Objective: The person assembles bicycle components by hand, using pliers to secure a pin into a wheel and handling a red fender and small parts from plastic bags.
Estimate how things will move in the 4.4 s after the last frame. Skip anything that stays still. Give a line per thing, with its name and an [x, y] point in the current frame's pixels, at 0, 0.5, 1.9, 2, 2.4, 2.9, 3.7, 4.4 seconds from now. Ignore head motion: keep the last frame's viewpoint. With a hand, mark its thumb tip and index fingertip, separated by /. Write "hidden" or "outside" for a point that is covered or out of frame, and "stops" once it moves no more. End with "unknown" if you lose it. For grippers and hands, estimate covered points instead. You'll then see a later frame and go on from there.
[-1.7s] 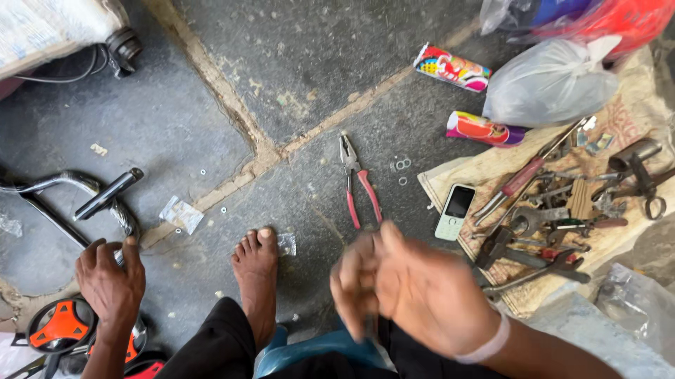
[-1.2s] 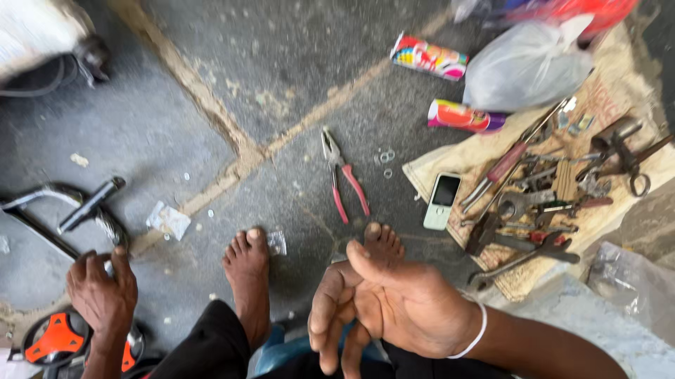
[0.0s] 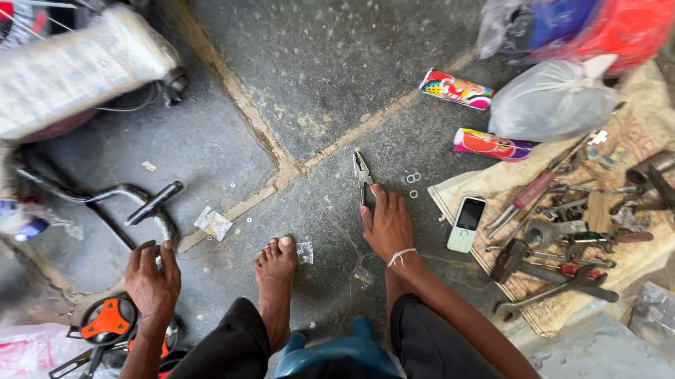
red plastic-wrapped fender: hidden outside outside outside outside [508, 84] [388, 79] [335, 76]
left hand: [167, 245]/[160, 251] [209, 219]/[202, 219] outside outside outside [380, 244]/[379, 233] outside [471, 93]/[474, 92]
right hand: [365, 208]/[377, 186] [397, 189]/[406, 174] [388, 234]/[391, 240] [391, 234]/[393, 239] [415, 219]/[412, 221] [526, 160]/[521, 134] [462, 231]/[522, 203] [425, 227]/[466, 196]

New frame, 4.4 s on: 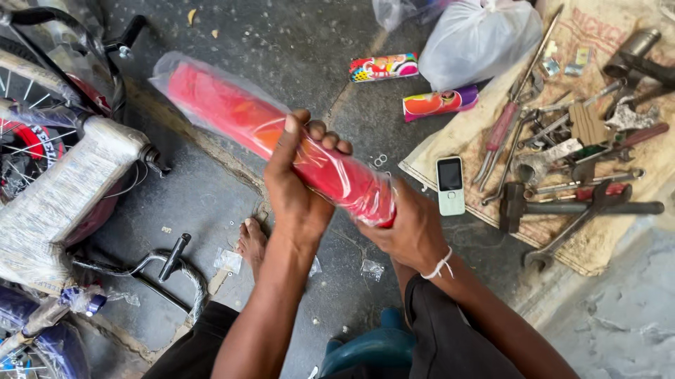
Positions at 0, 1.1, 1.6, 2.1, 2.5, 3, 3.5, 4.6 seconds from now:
red plastic-wrapped fender: [269, 135] [265, 160] [263, 187] [256, 182] [271, 179] [275, 175] [252, 217] hidden
brown-handled flat screwdriver: [626, 142] [626, 142] [626, 142] [626, 142] [626, 142] [626, 142] [626, 142] [643, 151]
left hand: [288, 119]/[304, 114] [186, 139]/[214, 135] [213, 155]/[240, 145] [226, 158]/[249, 139] [271, 161]/[274, 146] [201, 154]/[211, 134] [351, 263]/[348, 228] [261, 210]/[270, 216]
right hand: [356, 219]/[380, 183] [430, 177]/[438, 167] [368, 211]/[365, 187] [393, 201]/[387, 194] [397, 197]/[387, 195] [404, 237]/[397, 222] [401, 255]/[394, 240] [646, 149]/[664, 154]

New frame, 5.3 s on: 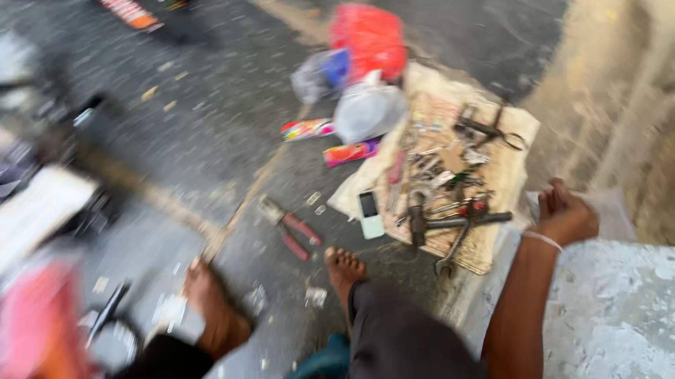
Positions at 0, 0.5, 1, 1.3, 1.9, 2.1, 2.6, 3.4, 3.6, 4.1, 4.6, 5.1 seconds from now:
red plastic-wrapped fender: [42, 316] outside outside outside [113, 376] [175, 359] outside outside outside [35, 294] outside outside
brown-handled flat screwdriver: hidden hidden [273, 361] [312, 298] [290, 193] [290, 222] [283, 190] [257, 224] [249, 225] [263, 233] [227, 269] [266, 180]
left hand: [163, 250]/[194, 255] [10, 339]/[100, 332] outside outside [91, 351]/[139, 319] [186, 363]/[219, 331] outside/[18, 340] outside/[161, 365] outside/[149, 378] outside outside outside

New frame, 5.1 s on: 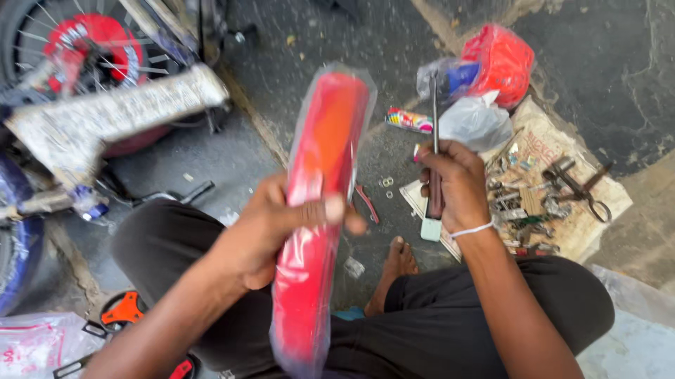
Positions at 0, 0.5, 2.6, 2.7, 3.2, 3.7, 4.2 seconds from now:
red plastic-wrapped fender: [313, 205] [336, 226] [369, 198] [411, 191] [403, 196] [367, 192] [361, 182]
brown-handled flat screwdriver: [436, 147] [429, 152] hidden hidden [500, 89] [429, 128] [410, 134]
left hand: [333, 202]/[341, 190] [360, 238]/[365, 222] [340, 261]/[346, 242] [330, 292]/[338, 274] [234, 261]/[253, 162] [338, 151]/[376, 169] [356, 168]/[374, 189]
right hand: [425, 154]/[421, 148] [422, 150]/[414, 140] [479, 104]/[475, 112] [512, 98]/[509, 110] [487, 74]/[481, 75] [404, 125]/[400, 111] [387, 136]/[382, 128]

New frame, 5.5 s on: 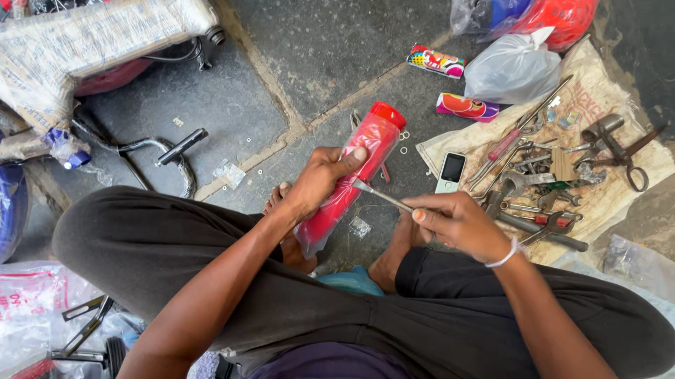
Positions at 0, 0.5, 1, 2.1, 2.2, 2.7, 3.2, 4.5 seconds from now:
red plastic-wrapped fender: [348, 177] [359, 179] [342, 153] [346, 169] [347, 169] [348, 171] [343, 173] [335, 138]
red-handled pliers: [369, 151] [369, 151] [369, 151] [389, 193] [388, 189] [391, 187] [381, 197] [447, 164]
brown-handled flat screwdriver: [406, 207] [414, 208] [409, 157] [402, 178] stops
left hand: [363, 150]/[358, 180] [372, 151]/[374, 170] [344, 118]/[354, 130] [347, 128]/[361, 149] [348, 129]/[359, 155] [341, 128]/[348, 164] [310, 112]/[342, 124] [345, 147]/[338, 123]
right hand: [413, 214]/[401, 201] [412, 220]/[411, 196] [403, 168]/[413, 160] [427, 215]/[403, 190] [432, 215]/[407, 186] [435, 215]/[415, 185] [369, 214]/[375, 199] [465, 184]/[459, 159]

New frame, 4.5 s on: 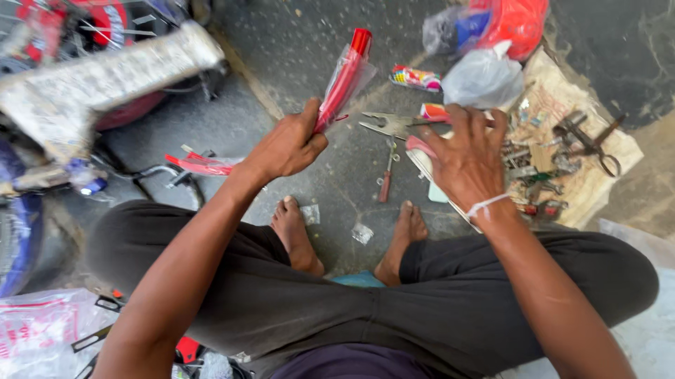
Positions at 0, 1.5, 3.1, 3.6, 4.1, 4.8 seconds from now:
red plastic-wrapped fender: [311, 128] [381, 120] [320, 142] [310, 112] stops
red-handled pliers: [411, 135] [429, 140] [355, 208] stops
pale green keypad phone: [437, 192] [437, 192] [437, 192] [437, 192] [441, 216] [466, 240]
left hand: [322, 136]/[313, 116] [374, 160]/[362, 140] [323, 174]/[314, 169] [355, 148]/[346, 133] [385, 136]/[376, 139] [392, 153]/[377, 150]
right hand: [433, 154]/[423, 131] [432, 154]/[432, 126] [371, 191]/[373, 192] [534, 182]/[532, 171] [428, 219]/[457, 211] [459, 157]/[465, 140]

